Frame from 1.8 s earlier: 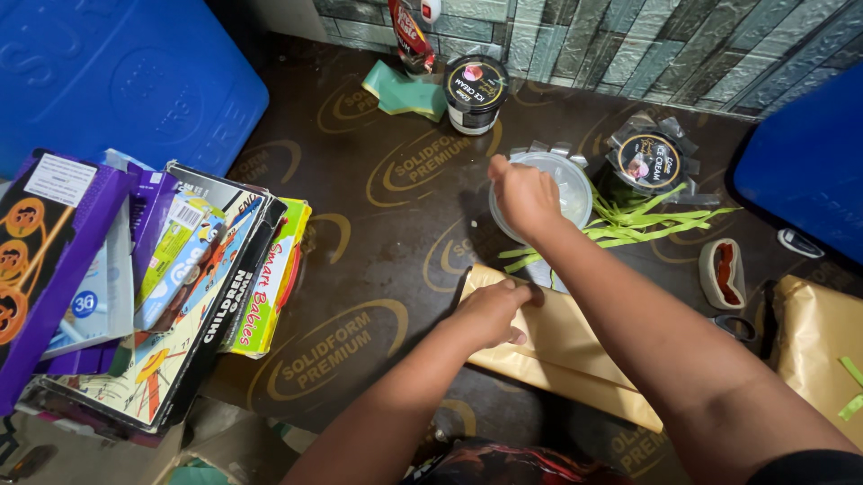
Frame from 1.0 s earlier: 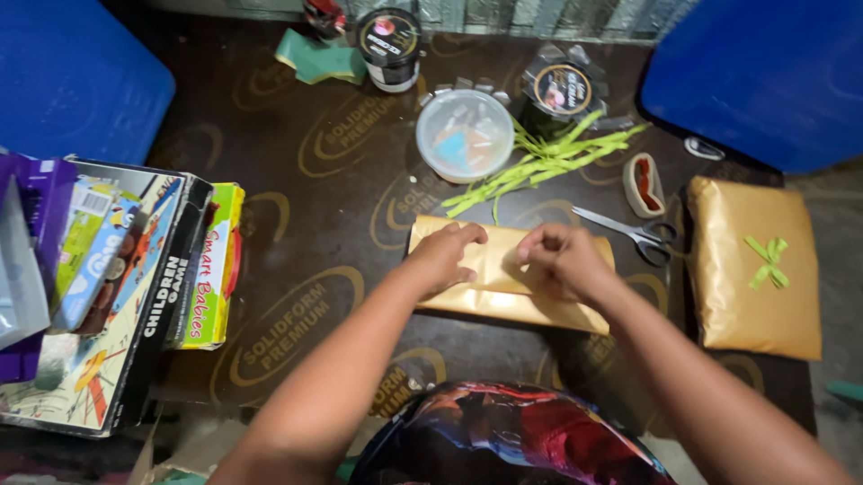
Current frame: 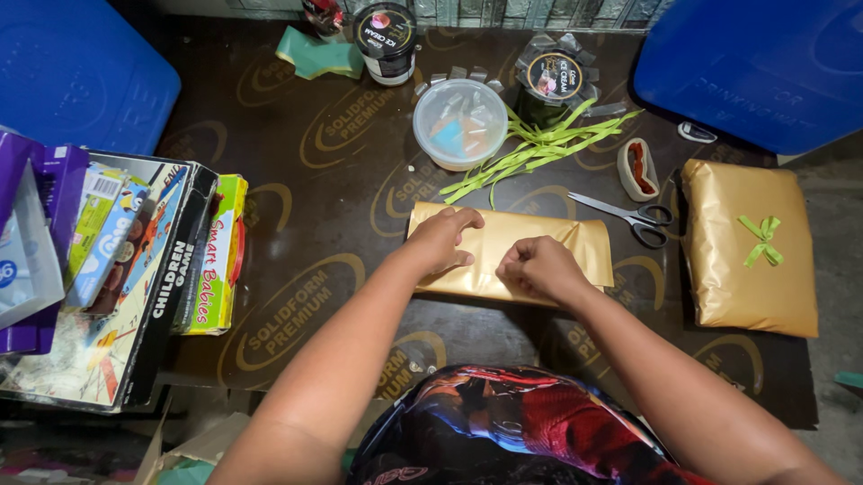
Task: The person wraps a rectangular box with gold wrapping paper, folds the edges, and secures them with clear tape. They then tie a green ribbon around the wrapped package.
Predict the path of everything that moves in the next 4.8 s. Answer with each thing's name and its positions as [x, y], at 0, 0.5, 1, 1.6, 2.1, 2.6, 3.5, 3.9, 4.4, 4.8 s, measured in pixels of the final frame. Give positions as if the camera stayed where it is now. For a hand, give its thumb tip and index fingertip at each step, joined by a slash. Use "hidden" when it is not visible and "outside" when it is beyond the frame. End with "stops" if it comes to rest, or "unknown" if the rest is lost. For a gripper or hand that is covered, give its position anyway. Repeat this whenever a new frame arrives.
box in gold wrapping paper: [510, 253] [509, 255] [509, 257] [501, 259] [498, 267] [493, 271] [523, 230] [527, 232] [527, 238] [523, 231]
piece of clear tape: [499, 275] [498, 275] [501, 270] [495, 277] [484, 279] [487, 292] hidden hidden hidden hidden
left hand: [468, 265]/[478, 225] [468, 265]/[477, 225] [468, 266]/[477, 226] [439, 264]/[423, 263] [477, 288]/[484, 296] [477, 292]/[473, 281] [478, 267]/[464, 218] [482, 269]/[451, 206] [489, 242]/[474, 216] [495, 265]/[471, 182]
right hand: [503, 271]/[504, 274] [498, 273]/[523, 255] [498, 255]/[523, 253] [541, 246]/[552, 203] [515, 258]/[533, 244] [513, 279]/[506, 245] [516, 268]/[518, 229] [554, 253]/[610, 199] [579, 242]/[605, 202] [527, 268]/[534, 225]

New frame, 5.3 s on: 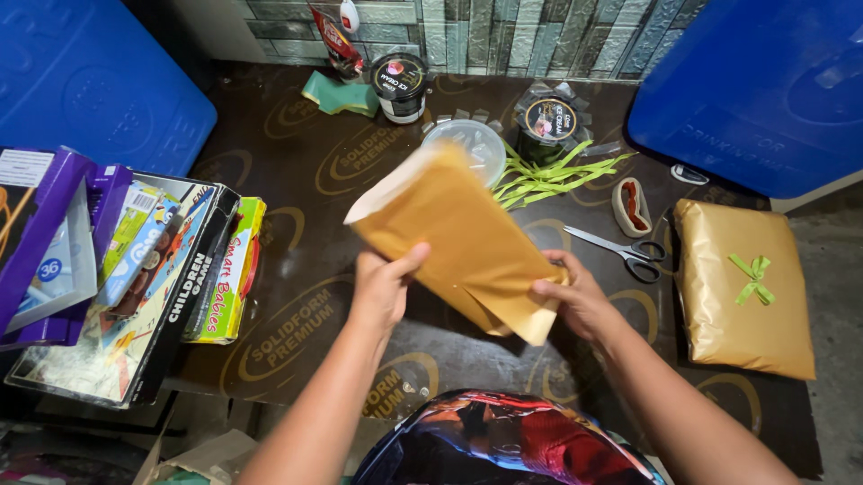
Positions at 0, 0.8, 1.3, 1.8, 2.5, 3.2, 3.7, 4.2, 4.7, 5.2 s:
box in gold wrapping paper: [456, 242] [457, 263] [439, 260] [455, 249] [483, 248] [482, 258] [480, 258] [466, 255] [457, 239] [468, 261]
left hand: [426, 246]/[419, 224] [390, 278]/[410, 278] [400, 268]/[382, 250] [438, 255]/[415, 233] [477, 265]/[438, 215] [479, 280]/[448, 221] [482, 277]/[450, 216] [471, 256]/[444, 200] [406, 232]/[388, 215] [400, 269]/[412, 267]
right hand: [535, 285]/[538, 255] [540, 249]/[549, 250] [568, 266]/[570, 272] [540, 290]/[532, 291] [527, 263]/[533, 217] [490, 265]/[474, 242] [470, 268]/[450, 226] [468, 270]/[446, 216] [548, 268]/[541, 267] [539, 257]/[540, 239]

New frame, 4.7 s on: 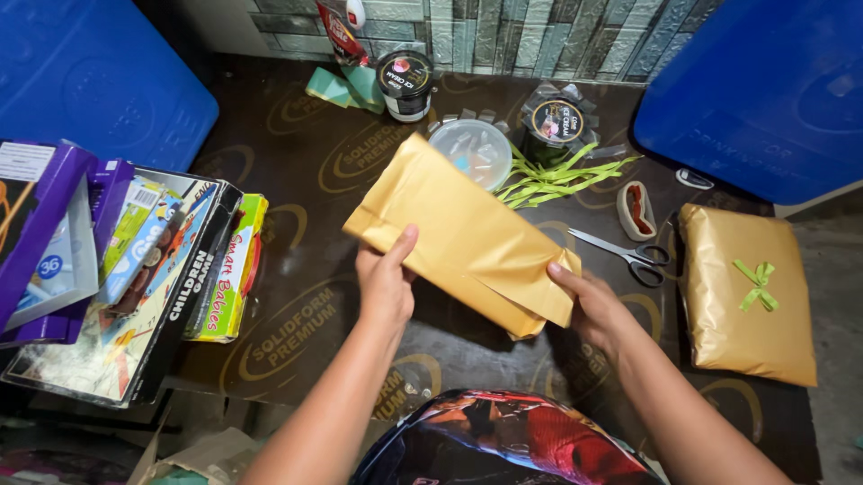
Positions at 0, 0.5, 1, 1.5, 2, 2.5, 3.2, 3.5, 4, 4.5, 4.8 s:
box in gold wrapping paper: [462, 237] [473, 260] [539, 238] [527, 267] [526, 262] stops
left hand: [413, 230]/[394, 212] [405, 267]/[416, 264] [474, 262]/[442, 220] [491, 281]/[454, 226] [481, 273]/[460, 224] [485, 283]/[467, 218] [470, 261]/[456, 228] [492, 227]/[473, 205] [448, 179]/[445, 179] [464, 252]/[458, 222] [465, 247]/[481, 228]
right hand: [554, 268]/[546, 267] [546, 257]/[546, 239] [546, 243]/[529, 168] [627, 219]/[608, 177] [610, 243]/[615, 243] [613, 283]/[605, 201] [582, 287]/[584, 226] [583, 284]/[584, 221] [595, 274]/[625, 232] [594, 273]/[618, 241] [594, 280]/[606, 244]

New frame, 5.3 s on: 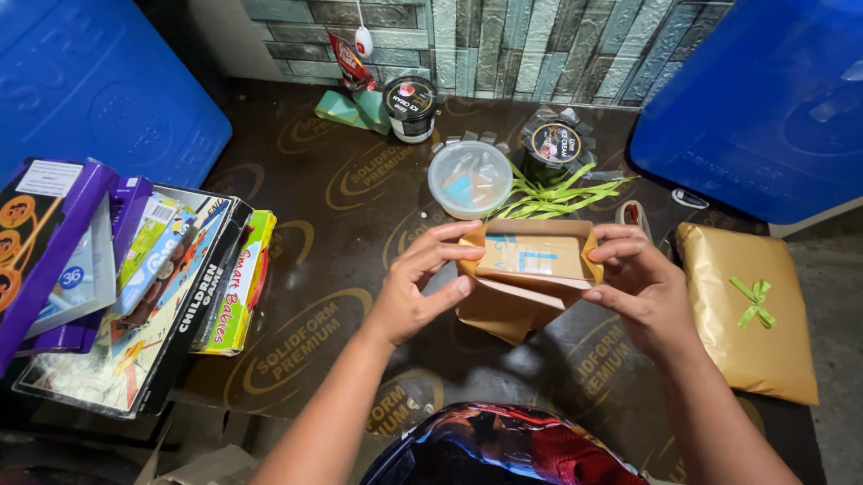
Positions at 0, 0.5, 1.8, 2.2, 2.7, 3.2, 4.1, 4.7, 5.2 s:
left hand: [467, 282]/[476, 256] [484, 263]/[483, 264] [483, 259]/[483, 249] [480, 257]/[482, 250] [480, 261]/[479, 256] [487, 287]/[477, 265] [510, 291]/[509, 256] [520, 282]/[512, 257] [518, 275]/[504, 257]
right hand: [587, 298]/[598, 259] [581, 285]/[587, 275] [575, 277]/[568, 235] [568, 276]/[572, 264] [547, 299]/[550, 243] [544, 293]/[544, 267] [555, 288]/[567, 259] [555, 273]/[559, 257] [535, 288]/[549, 245]

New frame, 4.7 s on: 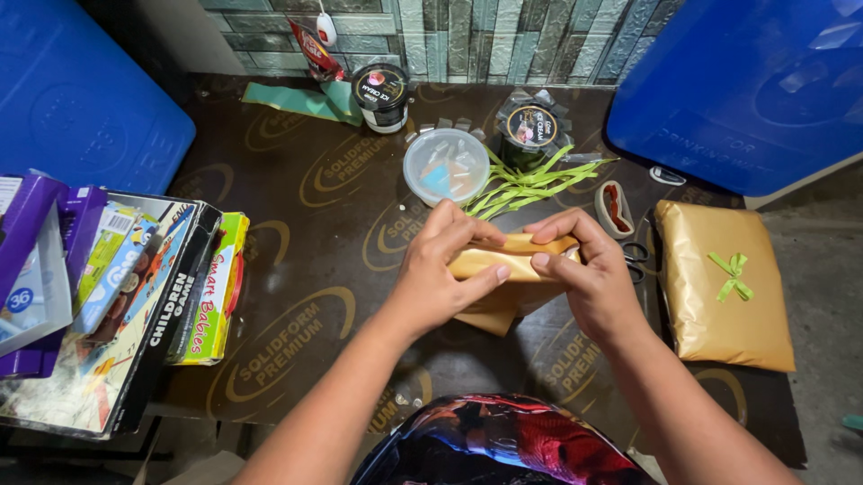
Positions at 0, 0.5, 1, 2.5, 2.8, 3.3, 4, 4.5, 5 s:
box in gold wrapping paper: [512, 278] [510, 278] [502, 280] [421, 252] [375, 236] [373, 226] [370, 230] [381, 248] [402, 266]
piece of clear tape: hidden hidden hidden hidden hidden [413, 100] [397, 107] [417, 166] [438, 186]
left hand: [503, 272]/[494, 247] [502, 265]/[486, 247] [477, 257]/[476, 247] [420, 244]/[408, 213] [376, 227]/[354, 200] [371, 228]/[348, 206] [370, 228]/[344, 207] [379, 245]/[356, 219] [402, 260]/[392, 244]
right hand: [540, 260]/[543, 243] [519, 277]/[533, 232] [522, 279]/[524, 256] [457, 207]/[447, 194] [429, 135]/[428, 122] [416, 134]/[410, 134] [401, 130]/[399, 127] [428, 126]/[427, 129] [443, 151]/[444, 146]

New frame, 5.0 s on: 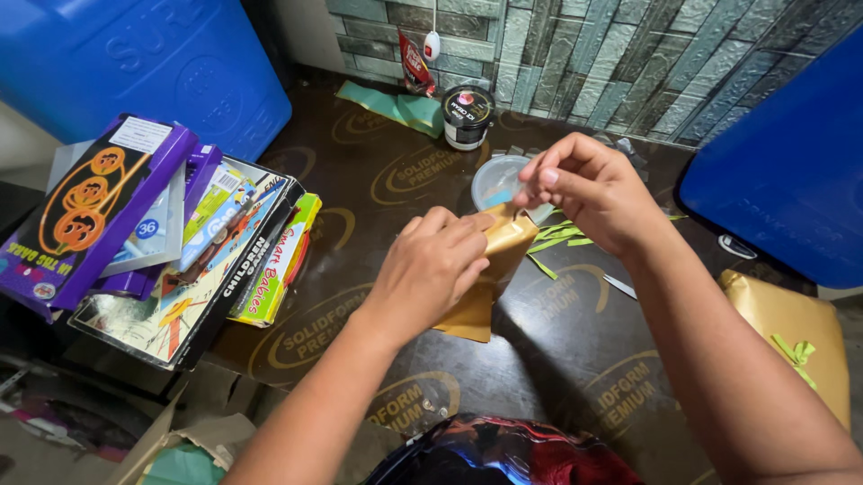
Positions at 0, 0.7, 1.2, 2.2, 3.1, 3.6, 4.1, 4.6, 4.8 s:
box in gold wrapping paper: [483, 269] [485, 275] [487, 272] [493, 269] [468, 254] [434, 213] stops
piece of clear tape: [531, 205] [510, 230] [510, 224] [530, 224] [509, 198] hidden hidden hidden hidden
left hand: [483, 264]/[480, 247] [488, 272]/[490, 246] [488, 271]/[491, 249] [495, 274]/[506, 242] [456, 263]/[457, 226] [417, 205]/[410, 178] [421, 209]/[414, 183] stops
right hand: [545, 174]/[546, 170] [519, 215]/[530, 216] [517, 216]/[532, 226] [550, 205]/[541, 210] [521, 194]/[522, 216] [515, 156]/[518, 145] [508, 143]/[507, 148] [506, 141]/[506, 146] [506, 153]/[507, 148]

